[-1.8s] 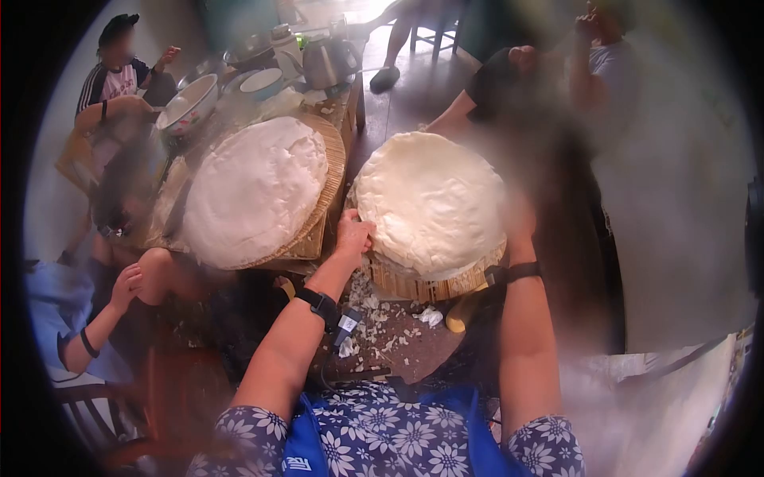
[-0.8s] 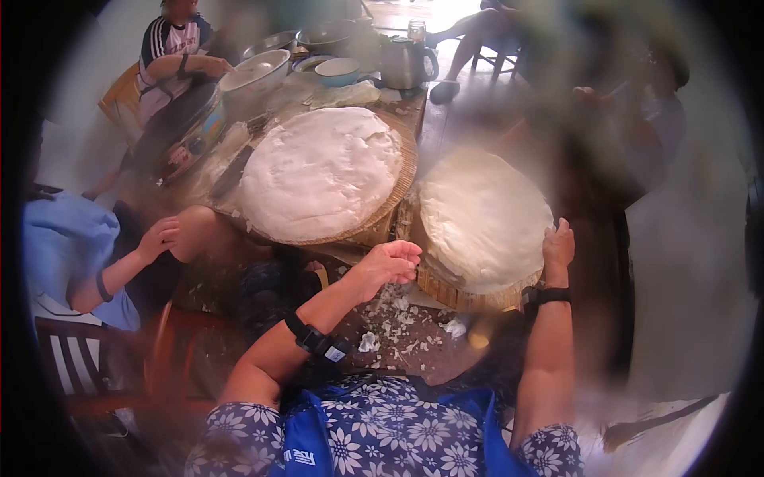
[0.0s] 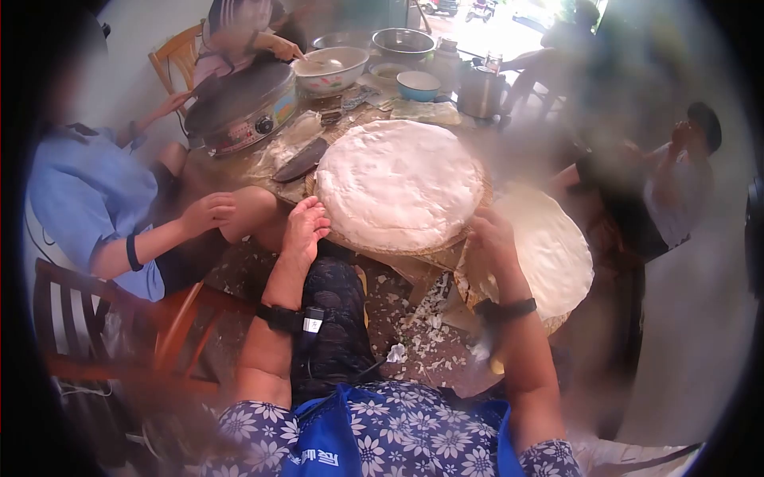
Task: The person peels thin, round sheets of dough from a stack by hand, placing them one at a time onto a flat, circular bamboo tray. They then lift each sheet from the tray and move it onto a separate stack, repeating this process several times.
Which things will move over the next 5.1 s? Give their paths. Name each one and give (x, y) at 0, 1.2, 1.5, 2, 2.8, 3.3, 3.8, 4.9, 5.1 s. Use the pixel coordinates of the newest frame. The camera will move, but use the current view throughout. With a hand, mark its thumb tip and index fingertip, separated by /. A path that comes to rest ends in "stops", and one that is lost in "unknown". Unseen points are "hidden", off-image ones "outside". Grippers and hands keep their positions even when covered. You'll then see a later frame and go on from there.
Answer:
thin round dough sheet: (399, 184) (410, 172) (411, 182) (490, 165) (540, 256) (535, 256) (534, 255) (535, 252) (541, 257)
left hand: (320, 208)/(317, 198) (324, 203)/(321, 194) (342, 200)/(335, 190) (444, 247)/(447, 250) (499, 259)/(498, 257) (496, 258)/(495, 258) (497, 260)/(494, 258) (491, 288)/(481, 269) (482, 290)/(486, 283)
right hand: (475, 218)/(474, 212) (498, 187)/(497, 174) (484, 200)/(489, 186) (562, 146)/(564, 124) (600, 260)/(602, 249) (596, 269)/(600, 263) (597, 266)/(600, 260) (594, 254)/(597, 245) (563, 240)/(563, 234)

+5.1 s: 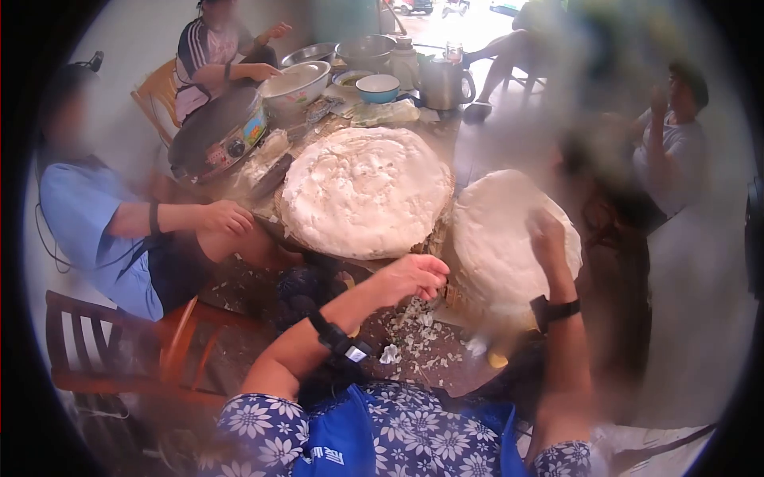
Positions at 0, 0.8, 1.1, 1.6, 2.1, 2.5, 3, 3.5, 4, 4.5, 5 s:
thin round dough sheet: (365, 192) (365, 191) (366, 192) (364, 190) (389, 169) (535, 194) (517, 239) (517, 244) (528, 246) (529, 246) (518, 246)
left hand: (439, 281)/(445, 274) (287, 231)/(286, 224) (286, 225)/(285, 219) (283, 229)/(280, 224) (320, 235)/(327, 237) (467, 229)/(468, 221) (475, 247)/(472, 245) (474, 253)/(461, 233) (471, 247)/(460, 233) (468, 248)/(457, 235) (427, 267)/(433, 258)
right hand: (529, 220)/(529, 214) (426, 222)/(429, 219) (423, 222)/(428, 225) (412, 194)/(411, 188) (436, 145)/(429, 133) (586, 249)/(583, 235) (567, 266)/(565, 265) (562, 274)/(564, 273) (568, 274)/(567, 278) (566, 273)/(568, 279) (551, 260)/(552, 261)

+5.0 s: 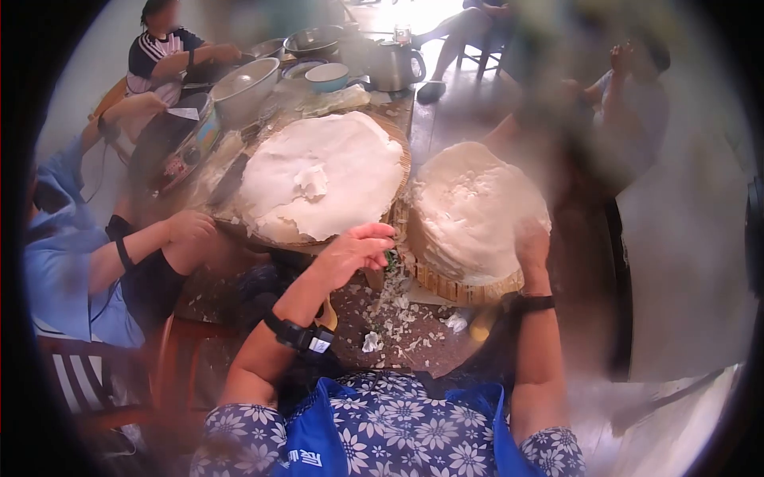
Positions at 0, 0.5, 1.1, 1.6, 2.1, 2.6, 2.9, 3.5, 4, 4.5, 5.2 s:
thin round dough sheet: (480, 211) (457, 206) (457, 206) (457, 206) (457, 206) (457, 206) hidden hidden hidden hidden hidden
torn round dough sheet: (321, 176) (321, 176) (321, 176) (319, 174) (340, 170) (391, 172) (467, 177) (485, 207) (485, 206) stops
left hand: (386, 243)/(392, 233) (274, 233)/(274, 226) (285, 230)/(284, 225) (288, 229)/(288, 222) (273, 220)/(270, 213) (300, 192)/(295, 188) (382, 183)/(371, 177) (427, 224)/(410, 208) (431, 218)/(412, 196) (429, 218)/(419, 200) (420, 254)/(423, 248)
right hand: (517, 223)/(519, 224) (388, 205)/(391, 197) (400, 176)/(409, 170) (380, 162)/(385, 165) (410, 162)/(410, 154) (469, 163)/(467, 151) (539, 184)/(537, 173) (548, 217)/(550, 211) (552, 220)/(557, 210) (551, 222)/(554, 213) (477, 225)/(488, 208)

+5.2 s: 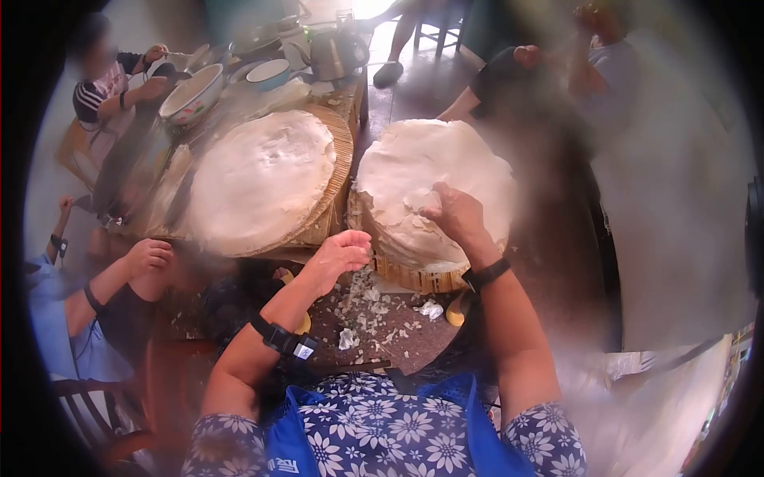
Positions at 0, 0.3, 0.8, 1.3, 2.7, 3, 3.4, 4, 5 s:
left hand: (365, 250)/(369, 242) (346, 264)/(351, 255) stops
right hand: (427, 210)/(439, 190) (425, 214)/(436, 189) (434, 206)/(438, 206) (427, 232)/(424, 227) (420, 237)/(421, 235) (419, 239)/(420, 238) (416, 243)/(417, 241) (425, 222)/(422, 214) (322, 183)/(323, 176)

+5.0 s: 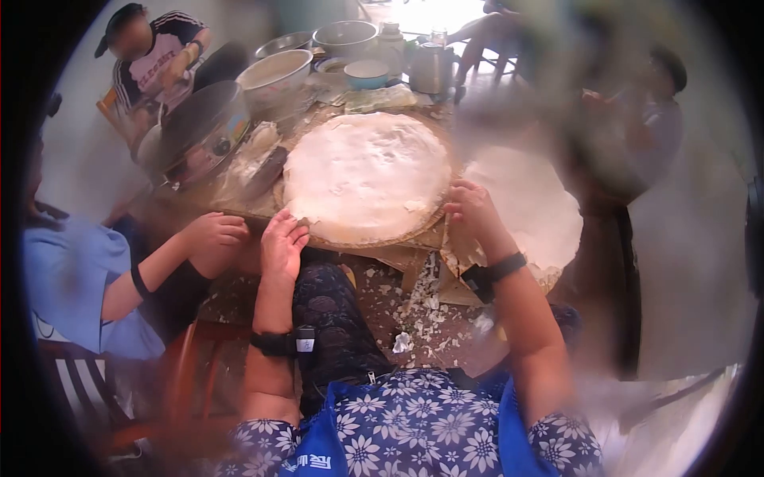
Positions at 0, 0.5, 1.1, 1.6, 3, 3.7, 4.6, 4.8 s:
thin round dough sheet: (365, 176) (365, 174) (378, 178) (397, 173) (527, 213) stops
left hand: (292, 219)/(289, 209) (302, 186)/(297, 184) (311, 210)/(311, 198) (332, 195)/(326, 189) (487, 231)/(480, 229) (482, 233)/(468, 210) (286, 216)/(279, 207) (285, 216)/(278, 209)
right hand: (452, 192)/(449, 185) (459, 194)/(455, 188) (458, 173)/(458, 176) (477, 171)/(477, 167) (578, 225)/(580, 224) (575, 228)/(577, 226) (464, 189)/(457, 182) (451, 177)/(446, 172)

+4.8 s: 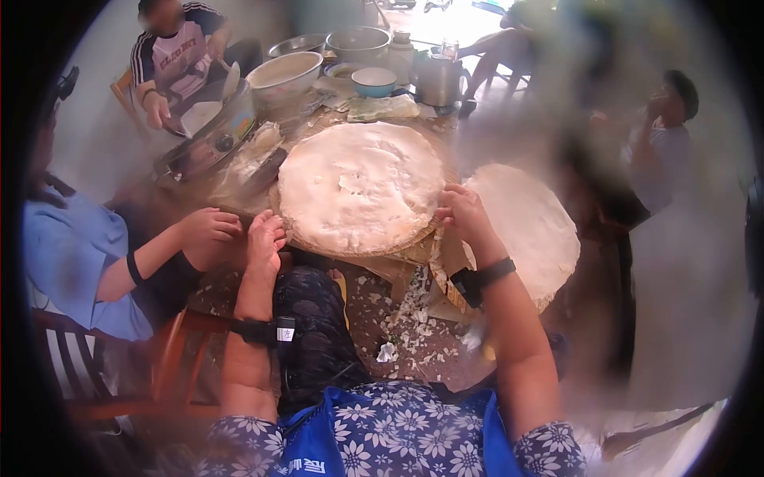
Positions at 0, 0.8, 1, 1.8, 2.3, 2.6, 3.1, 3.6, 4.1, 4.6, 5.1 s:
thin round dough sheet: (359, 186) (356, 188) (355, 188) (503, 197) (499, 223) stops
left hand: (277, 217)/(272, 210) (274, 210)/(273, 206) (285, 200)/(282, 195) (426, 210)/(426, 207) (435, 224)/(435, 224) (435, 224)/(434, 225) (437, 224)/(437, 224) (439, 233)/(428, 220) (367, 212)/(370, 205) (254, 219)/(253, 215) (258, 220)/(258, 215)
right hand: (444, 194)/(441, 188) (422, 192)/(429, 190) (425, 188)/(424, 183) (572, 231)/(574, 224) (564, 239)/(561, 238) (566, 240)/(567, 240) (568, 245)/(568, 244) (568, 247)/(569, 244) (571, 242)/(574, 242) (456, 219)/(454, 217) (390, 210)/(389, 207)

